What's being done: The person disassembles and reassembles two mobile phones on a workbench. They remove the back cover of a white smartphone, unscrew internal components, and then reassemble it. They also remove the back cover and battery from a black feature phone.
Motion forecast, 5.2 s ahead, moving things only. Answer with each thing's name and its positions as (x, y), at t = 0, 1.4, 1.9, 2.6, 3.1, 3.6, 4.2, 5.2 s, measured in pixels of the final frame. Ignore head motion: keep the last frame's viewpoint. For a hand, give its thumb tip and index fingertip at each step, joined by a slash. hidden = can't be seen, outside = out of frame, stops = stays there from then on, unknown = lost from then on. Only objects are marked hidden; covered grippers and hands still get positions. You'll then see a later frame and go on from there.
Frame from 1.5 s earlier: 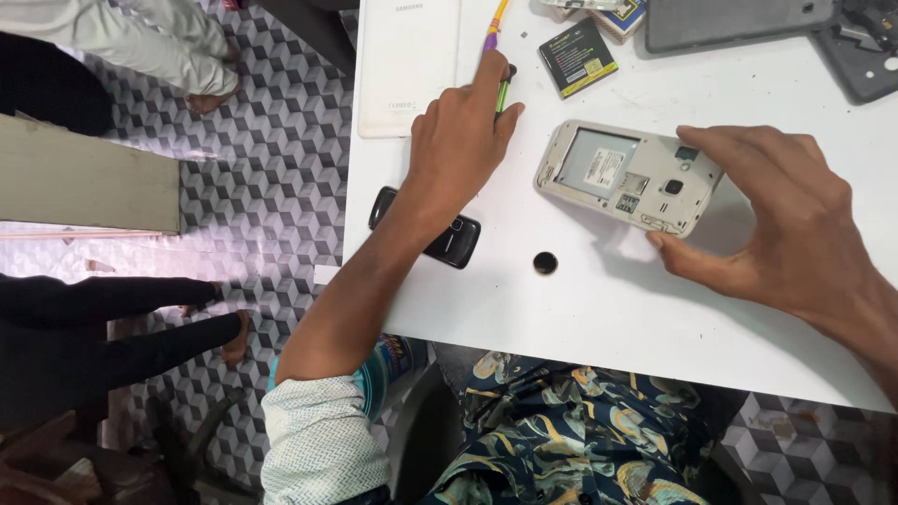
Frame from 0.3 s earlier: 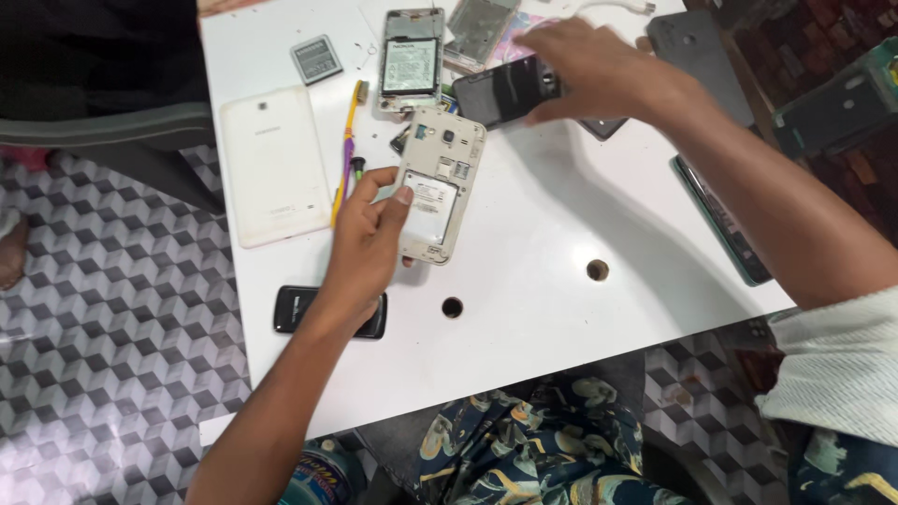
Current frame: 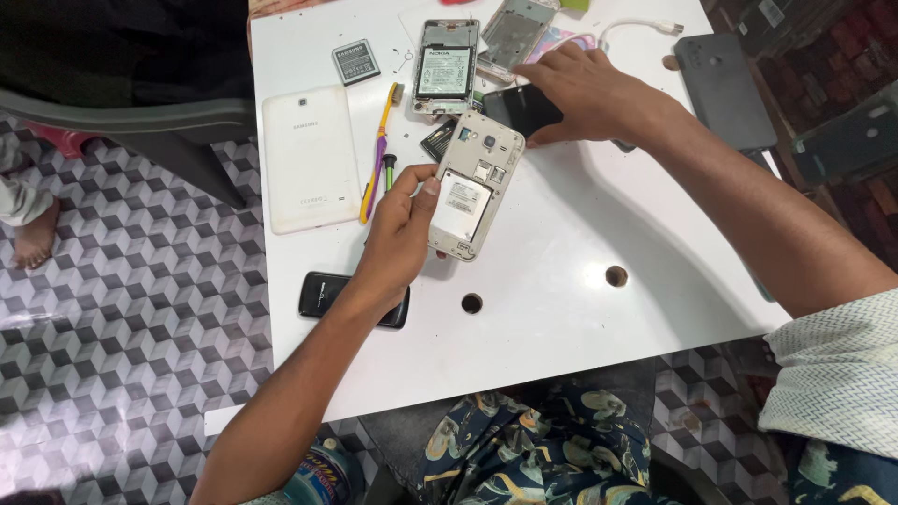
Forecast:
white smartphone body: (470, 187) (463, 208) (493, 207) (514, 250) (515, 248) (512, 248) (510, 225) (517, 214)
black smartphone back cover: (530, 107) (486, 211) (471, 222) (506, 252) (510, 255) (508, 251) (514, 226) (521, 215)
left hand: (437, 180)/(458, 178) (433, 224)/(444, 191) (448, 220)/(457, 199) (493, 254)/(471, 189) (496, 257)/(484, 195) (493, 259)/(471, 211) (488, 256)/(491, 231) (492, 273)/(475, 222)
right hand: (533, 150)/(520, 68) (488, 303)/(511, 208) (489, 293)/(484, 203) (548, 222)/(497, 227) (532, 231)/(490, 226) (519, 227)/(483, 204) (550, 190)/(518, 185) (553, 187)/(532, 180)

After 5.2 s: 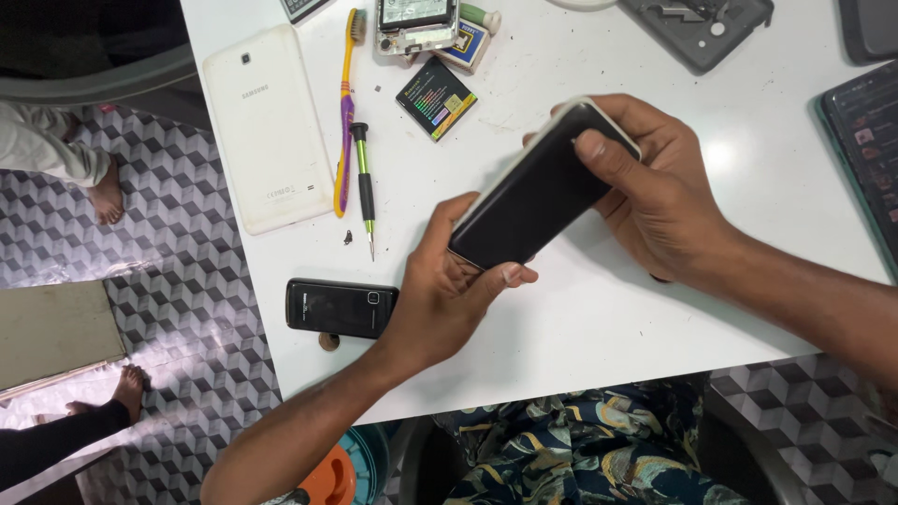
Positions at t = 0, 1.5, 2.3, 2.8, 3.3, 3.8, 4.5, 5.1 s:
white smartphone body: (540, 182) (515, 168) outside outside hidden hidden hidden hidden
black smartphone back cover: (544, 187) (516, 169) outside outside hidden hidden hidden hidden
black feature phone: (342, 309) (342, 309) (342, 309) (342, 309) (342, 309) (333, 305) (488, 220) (528, 216)
left hand: (512, 263)/(487, 193) (481, 236)/(436, 157) (464, 245)/(459, 203) (497, 259)/(494, 259) (479, 288)/(479, 278) (71, 297)/(62, 263) (468, 254)/(482, 195) (479, 248)/(501, 202)
right hand: (587, 146)/(559, 131) (545, 201)/(550, 150) outside outside (446, 31)/(409, 2) (353, 356)/(332, 269) (553, 188)/(518, 199) (557, 157)/(532, 159)

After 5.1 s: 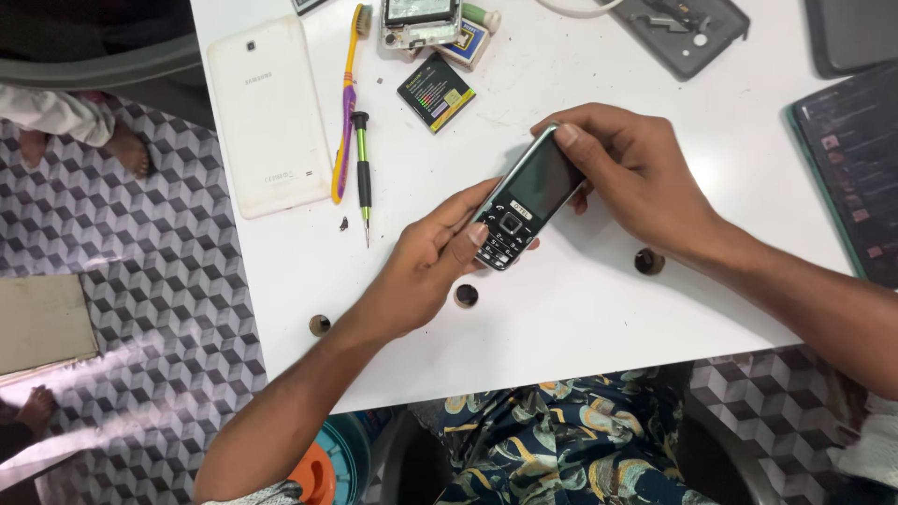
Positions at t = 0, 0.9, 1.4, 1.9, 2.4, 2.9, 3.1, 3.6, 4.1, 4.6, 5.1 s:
black feature phone: (530, 198) (514, 203) (525, 193) (527, 192) (535, 182) (549, 179) (546, 182) (554, 173) (553, 171) (543, 185) (537, 237)
glossy black feature phone back cover: hidden hidden hidden hidden hidden (541, 176) (540, 178) (550, 172) (550, 168) (540, 185) (534, 237)
left hand: (480, 227)/(502, 184) (519, 247)/(509, 196) (500, 257)/(502, 175) (504, 266)/(502, 176) (488, 262)/(500, 167) (520, 274)/(516, 201) (522, 278)/(518, 206) (512, 269)/(523, 207) (509, 269)/(518, 211) (509, 265)/(509, 198) (500, 256)/(501, 190)
right hand: (563, 135)/(536, 141) (537, 183)/(530, 134) (555, 165)/(542, 129) (560, 159)/(546, 127) (570, 154)/(554, 120) (556, 185)/(557, 92) (556, 182)/(550, 95) (561, 191)/(562, 80) (558, 201)/(574, 76) (543, 248)/(567, 91) (548, 265)/(515, 177)

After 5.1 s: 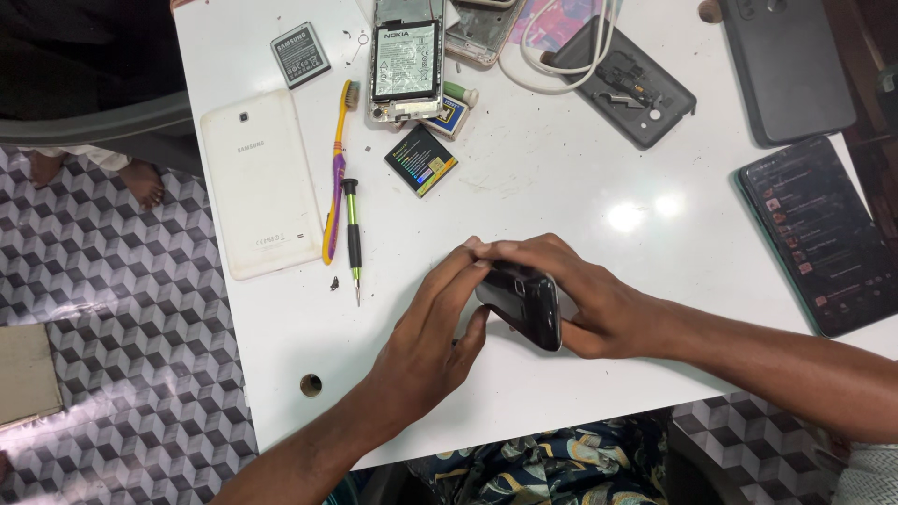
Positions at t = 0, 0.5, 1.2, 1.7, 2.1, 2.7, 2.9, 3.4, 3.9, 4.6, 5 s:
black feature phone: (521, 302) (522, 321) (514, 275) (518, 261) (517, 257) (516, 259) (510, 265) (509, 288) (514, 302) (496, 300) (510, 305)
glossy black feature phone back cover: (518, 302) (520, 321) hidden hidden hidden hidden hidden hidden hidden hidden hidden
left hand: (486, 318)/(487, 263) (477, 314)/(491, 284) (484, 303)/(458, 269) (486, 305)/(469, 269) (489, 307)/(468, 274) (520, 344)/(497, 280) (511, 332)/(494, 281) (480, 319)/(503, 299) (482, 339)/(470, 269) (478, 350)/(465, 265) (499, 333)/(501, 266)
right hand: (531, 325)/(499, 250) (538, 341)/(501, 297) (538, 285)/(520, 207) (538, 264)/(515, 194) (537, 262)/(517, 192) (530, 261)/(508, 177) (530, 265)/(506, 187) (536, 322)/(501, 231) (512, 346)/(547, 259) (486, 344)/(503, 277) (489, 336)/(516, 269)

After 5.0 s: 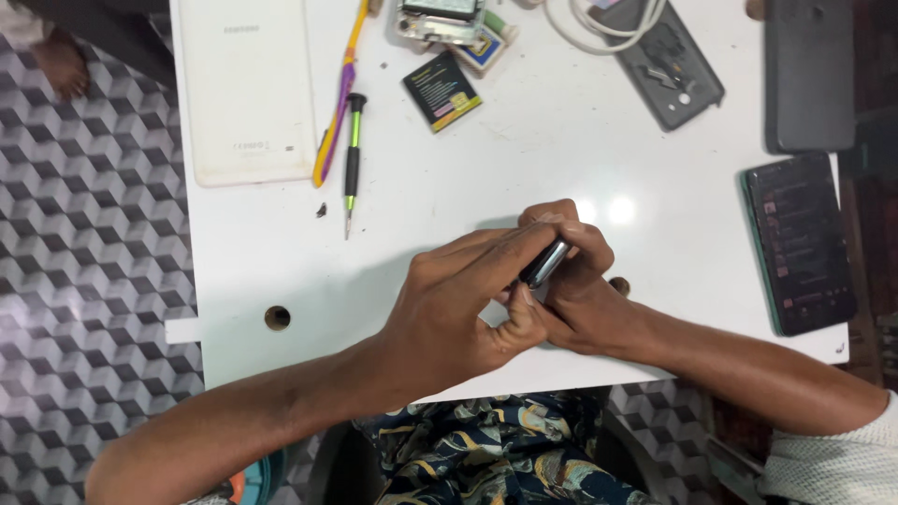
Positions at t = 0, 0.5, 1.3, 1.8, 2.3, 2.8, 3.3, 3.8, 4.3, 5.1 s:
black feature phone: (544, 261) (579, 249) (601, 255) (600, 247) (601, 248) (607, 238) (587, 204) stops
glossy black feature phone back cover: hidden hidden hidden (594, 245) (596, 245) (604, 235) (585, 200) stops
left hand: (532, 287)/(553, 214) (576, 285)/(592, 213) (594, 302)/(598, 235) (570, 294)/(604, 229) (558, 275)/(592, 232) (580, 282)/(593, 226) (519, 254)/(564, 201) (525, 260)/(560, 203) (528, 265)/(552, 203) (530, 255)/(564, 200)
right hand: (501, 294)/(562, 222) (551, 301)/(567, 208) (575, 292)/(561, 196) (589, 278)/(576, 183) (593, 277)/(577, 188) (604, 273)/(599, 166) (635, 179)/(614, 135) (635, 191)/(615, 139) (620, 213)/(612, 147) (635, 186)/(625, 132)

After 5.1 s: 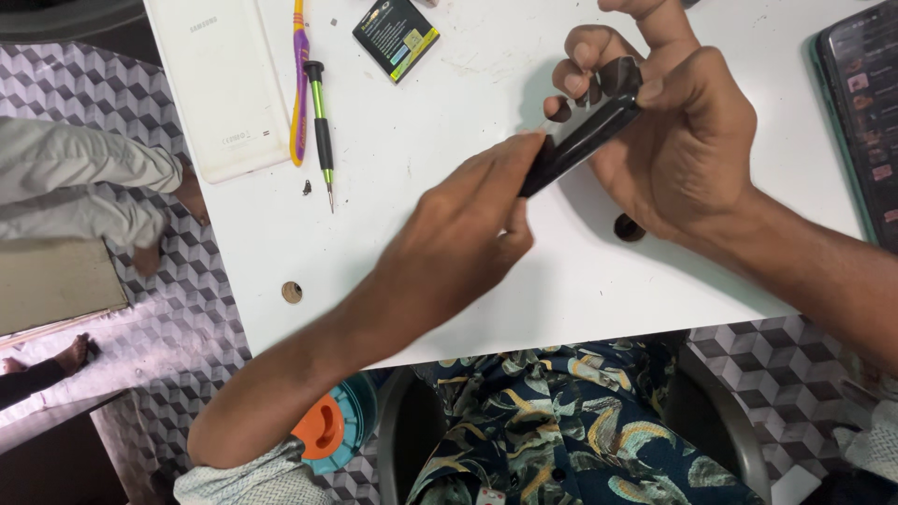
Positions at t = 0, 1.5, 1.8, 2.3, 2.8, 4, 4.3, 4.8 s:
black feature phone: (581, 129) (576, 134) (574, 127) (554, 113) (544, 127) (560, 138) (558, 135) (566, 124)
glossy black feature phone back cover: (577, 122) (571, 127) (570, 121) (549, 108) (528, 119) (397, 75) (411, 74) (413, 62)
left hand: (519, 200)/(541, 128) (511, 237)/(521, 145) (510, 226)/(520, 135) (498, 216)/(499, 134) (506, 224)/(488, 133) (349, 85)/(353, 57) (367, 93)/(362, 68) (391, 84)/(388, 57)
right hand: (636, 90)/(605, 20) (634, 106)/(595, 14) (636, 79)/outside (533, 168)/outside (528, 197)/(547, 6) (559, 114)/(555, 57) (583, 80)/(552, 59) (618, 57)/(565, 50)

